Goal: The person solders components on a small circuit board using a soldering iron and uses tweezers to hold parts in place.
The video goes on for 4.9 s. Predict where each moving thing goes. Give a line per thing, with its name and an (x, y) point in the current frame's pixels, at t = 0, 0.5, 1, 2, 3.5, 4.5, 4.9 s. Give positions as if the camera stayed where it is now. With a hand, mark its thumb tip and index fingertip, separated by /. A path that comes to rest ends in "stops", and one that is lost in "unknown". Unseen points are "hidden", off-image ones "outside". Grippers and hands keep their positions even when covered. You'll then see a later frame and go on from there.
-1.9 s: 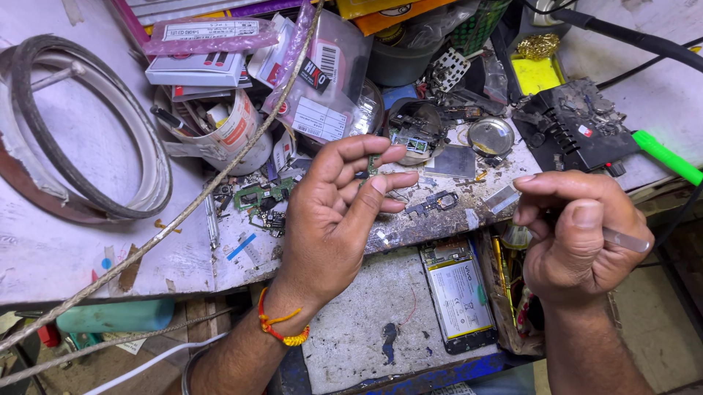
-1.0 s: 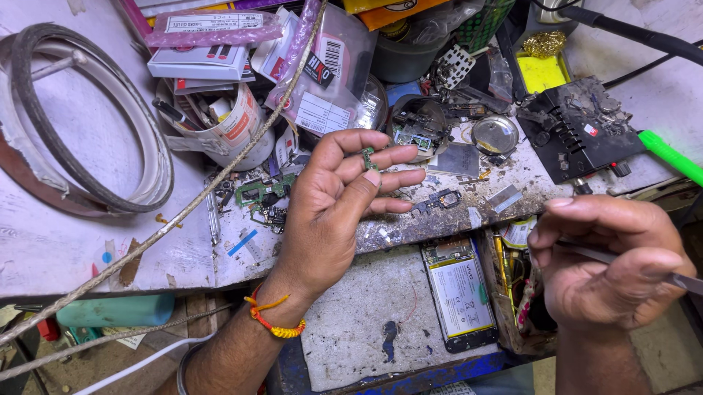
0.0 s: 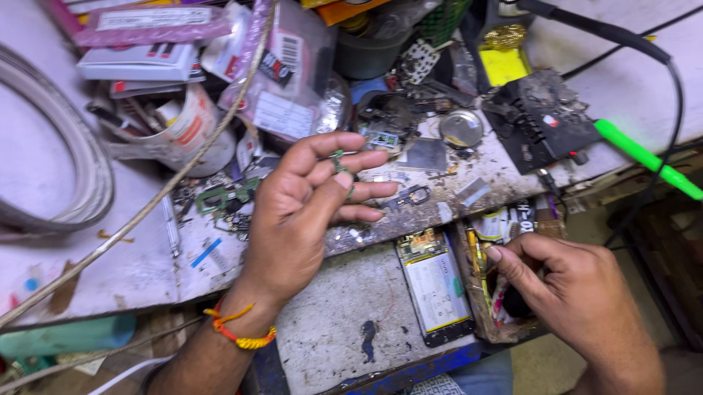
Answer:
small green circuit board: (338, 163) (345, 165) (340, 165) (332, 164) (329, 165) (346, 172) (365, 181)
black soldering iron: (573, 21) (573, 21) (613, 44) (545, 7) hidden (538, 198) (519, 218)
left hand: (343, 173)/(359, 139) (347, 175)/(363, 142) (343, 175)/(360, 144) (334, 174)/(355, 143) (330, 175)/(353, 148) (349, 184)/(355, 152) (360, 196)/(374, 160)
right hand: (497, 261)/(512, 262) (633, 104)/(587, 67) (629, 82)/(595, 60) outside outside (544, 197)/(502, 176) (492, 219)/(478, 199)

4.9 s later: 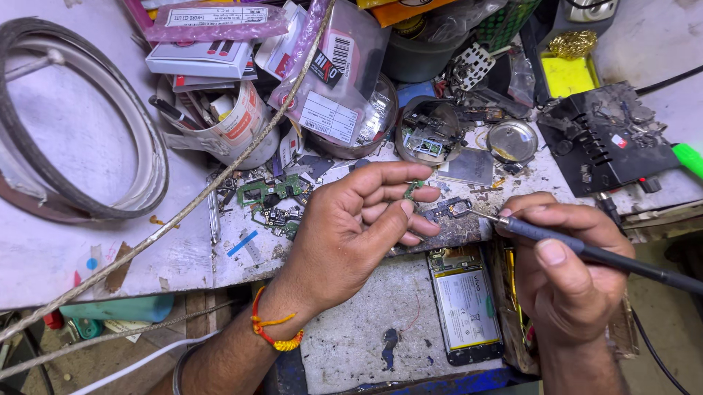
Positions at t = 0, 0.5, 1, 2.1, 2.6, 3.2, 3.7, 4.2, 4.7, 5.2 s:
black soldering iron: (582, 250) (549, 249) (532, 247) (512, 254) stops
right hand: (551, 249)/(536, 223) (502, 237)/(516, 222) (487, 236)/(507, 230) (462, 237)/(472, 225) stops

